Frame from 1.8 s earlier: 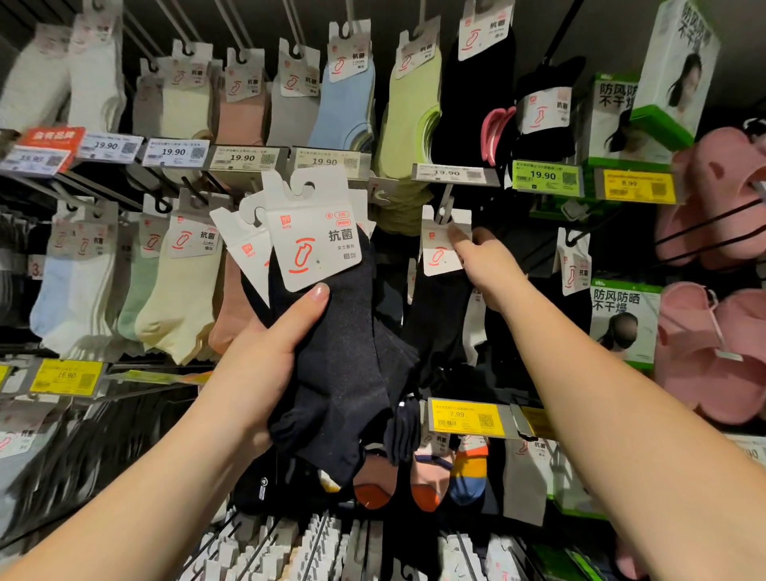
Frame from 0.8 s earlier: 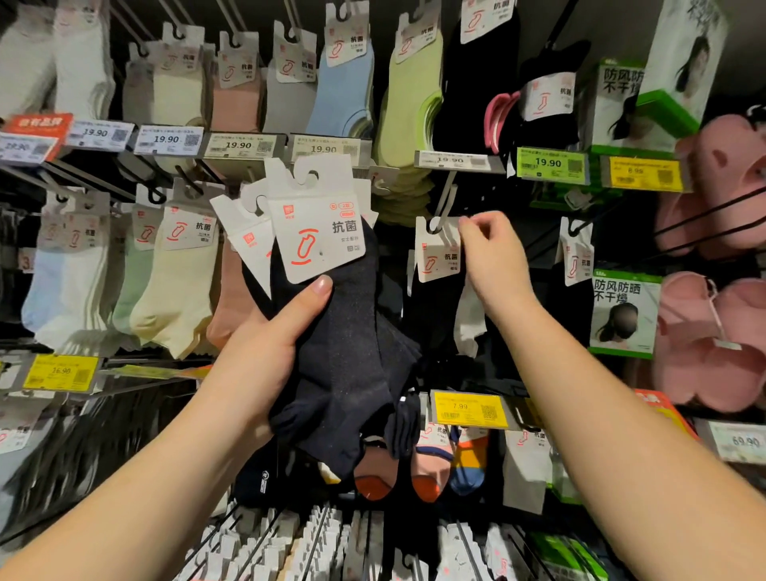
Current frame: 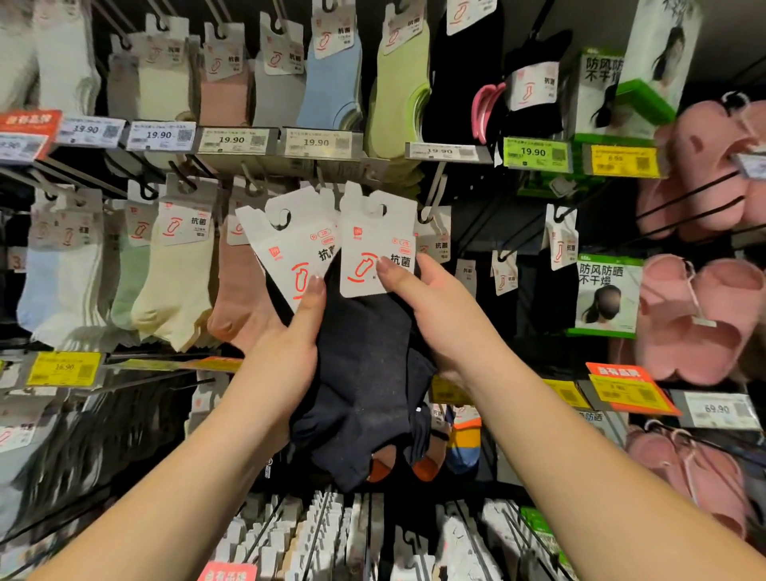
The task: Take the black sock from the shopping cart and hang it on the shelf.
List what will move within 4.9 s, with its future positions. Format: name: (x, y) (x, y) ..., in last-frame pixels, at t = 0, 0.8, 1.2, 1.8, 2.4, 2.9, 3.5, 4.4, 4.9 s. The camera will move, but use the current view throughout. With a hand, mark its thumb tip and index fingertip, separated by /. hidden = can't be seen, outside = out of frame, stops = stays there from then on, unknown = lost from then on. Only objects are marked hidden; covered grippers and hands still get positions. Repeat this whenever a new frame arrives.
black sock pair with white tag: (377, 335) (490, 296) (479, 277) (470, 272) (453, 269) (440, 278) (429, 281) (434, 246) (434, 246)
black sock pair with white tag: hidden (342, 319) (350, 311) (364, 310) (364, 306) (372, 298) (364, 304) (375, 337) (397, 347)
black socks with white tags: (329, 341) (327, 319) (336, 310) (350, 310) (350, 305) (358, 298) (350, 303) (357, 337) (341, 327)
left hand: (319, 269)/(325, 292) (308, 254)/(301, 281) (317, 245)/(312, 277) (315, 248)/(319, 269) (325, 247)/(336, 261) (332, 241)/(343, 252) (327, 247)/(336, 253) (385, 286)/(353, 273) (340, 270)/(339, 275)
right hand: (374, 261)/(372, 257) (481, 200)/(464, 192) (455, 188)/(460, 199) (456, 186)/(454, 201) (447, 175)/(448, 199) (441, 194)/(438, 220) (430, 235)/(434, 244) (363, 269)/(372, 264) (403, 272)/(391, 264)

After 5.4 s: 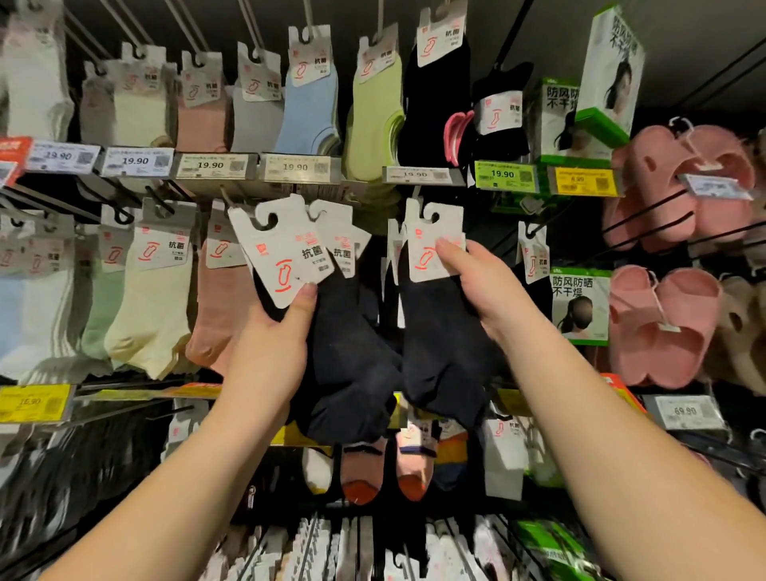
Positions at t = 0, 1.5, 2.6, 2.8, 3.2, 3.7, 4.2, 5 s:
black sock pair with white tag: (440, 317) (439, 288) (435, 289) (427, 301) (410, 302) (411, 311) (411, 311) hidden
black sock pair with white tag: hidden hidden hidden hidden hidden hidden (376, 369) (383, 386)
black socks with white tags: (329, 329) (351, 331) (343, 333) (341, 332) (331, 339) (329, 352) (347, 377) (322, 359)
left hand: (307, 277)/(302, 270) (325, 269)/(327, 273) (315, 275)/(321, 282) (312, 277)/(313, 276) (305, 276)/(294, 262) (306, 299)/(300, 271) (329, 320)/(331, 324) (300, 328)/(301, 345)
right hand: (436, 243)/(428, 247) (419, 218)/(422, 219) (426, 197)/(427, 228) (426, 214)/(429, 246) (425, 232)/(436, 256) (410, 253)/(404, 273) (358, 332)/(358, 328) (394, 323)/(384, 317)

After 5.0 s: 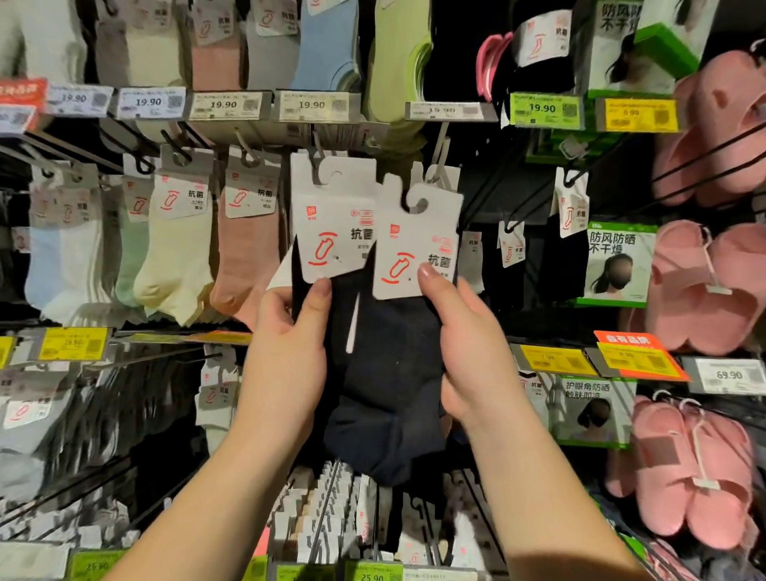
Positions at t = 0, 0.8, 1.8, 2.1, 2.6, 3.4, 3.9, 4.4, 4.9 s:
black sock pair with white tag: (401, 335) (462, 249) (445, 257) (435, 259) (428, 271) (428, 271) hidden hidden hidden
black sock pair with white tag: hidden (336, 287) (342, 295) (340, 296) (337, 307) (395, 359) (452, 288) (457, 242) (451, 243)
black socks with white tags: (339, 305) (334, 287) (340, 295) (338, 296) (333, 307) (348, 306) (340, 282) (351, 264) (350, 264)
left hand: (316, 273)/(318, 292) (302, 250)/(308, 261) (306, 256)/(316, 273) (307, 255)/(314, 270) (311, 271)/(317, 278) (344, 306)/(347, 316) (314, 284)/(314, 289) (323, 265)/(320, 269) (317, 261)/(315, 265)
right hand: (414, 270)/(404, 265) (450, 170)/(462, 146) (444, 181)/(455, 159) (429, 213)/(444, 178) (435, 221)/(435, 215) (400, 301)/(430, 268) (456, 228)/(464, 195) (455, 186)/(455, 153) (448, 191)/(460, 152)

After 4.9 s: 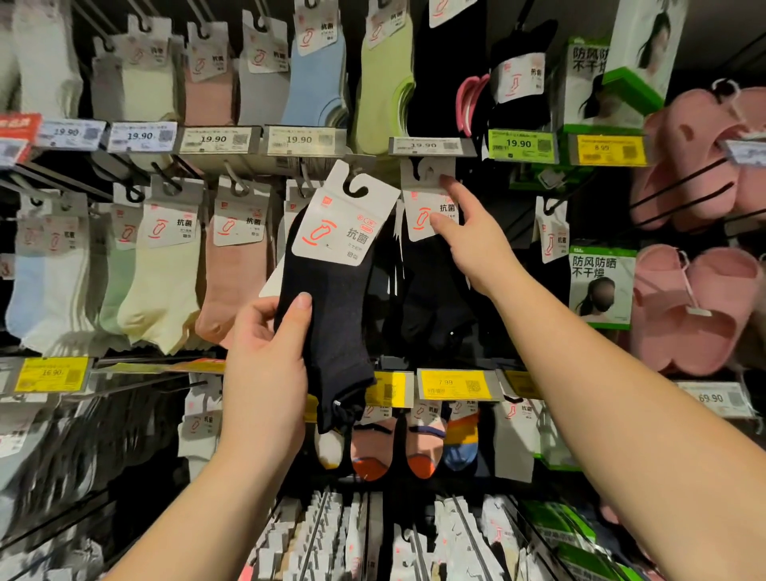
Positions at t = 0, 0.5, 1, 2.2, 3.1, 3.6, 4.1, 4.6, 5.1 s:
black sock pair with white tag: (436, 270) (431, 267) (425, 282) hidden hidden hidden hidden hidden hidden
black socks with white tags: (334, 294) (329, 296) (323, 293) (409, 307) (439, 265) (439, 266) (449, 264) (445, 265) (426, 279)
left hand: (301, 292)/(299, 295) (296, 296)/(297, 299) (290, 289)/(289, 295) (390, 310)/(389, 294) (417, 248)/(409, 257) (421, 246)/(412, 262) (433, 246)/(417, 272) (435, 246)/(414, 268) (411, 274)/(398, 285)
right hand: (432, 220)/(443, 183) (430, 214)/(436, 189) (423, 241)/(432, 210) (429, 238)/(413, 225) (438, 201)/(436, 182) (440, 198)/(440, 181) (440, 193)/(434, 174) (438, 199)/(437, 213) (423, 230)/(432, 198)

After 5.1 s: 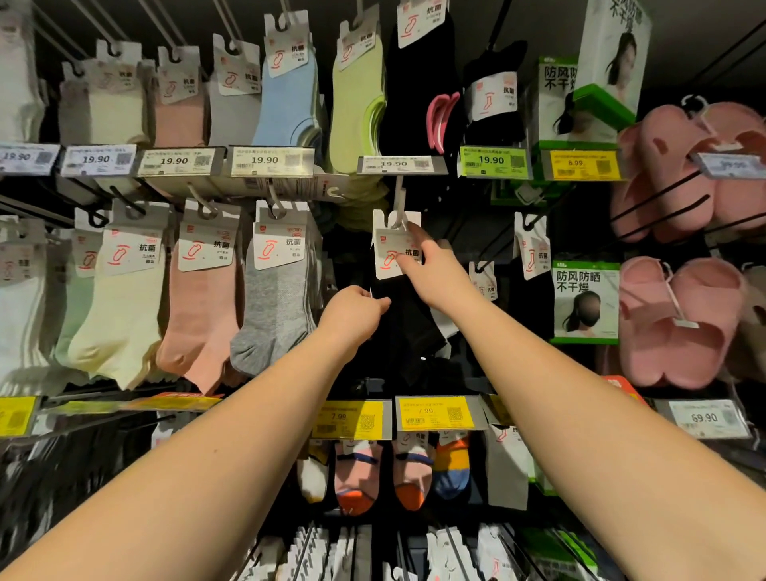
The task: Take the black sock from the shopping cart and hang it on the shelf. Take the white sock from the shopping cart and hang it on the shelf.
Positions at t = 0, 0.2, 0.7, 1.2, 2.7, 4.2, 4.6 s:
left hand: (388, 295)/(375, 306) (384, 296)/(367, 300) (389, 301)/(367, 284) (427, 549)/(430, 563) outside outside outside
right hand: (400, 250)/(408, 216) (402, 258)/(412, 223) (418, 287)/(435, 254) outside/(509, 545) unknown

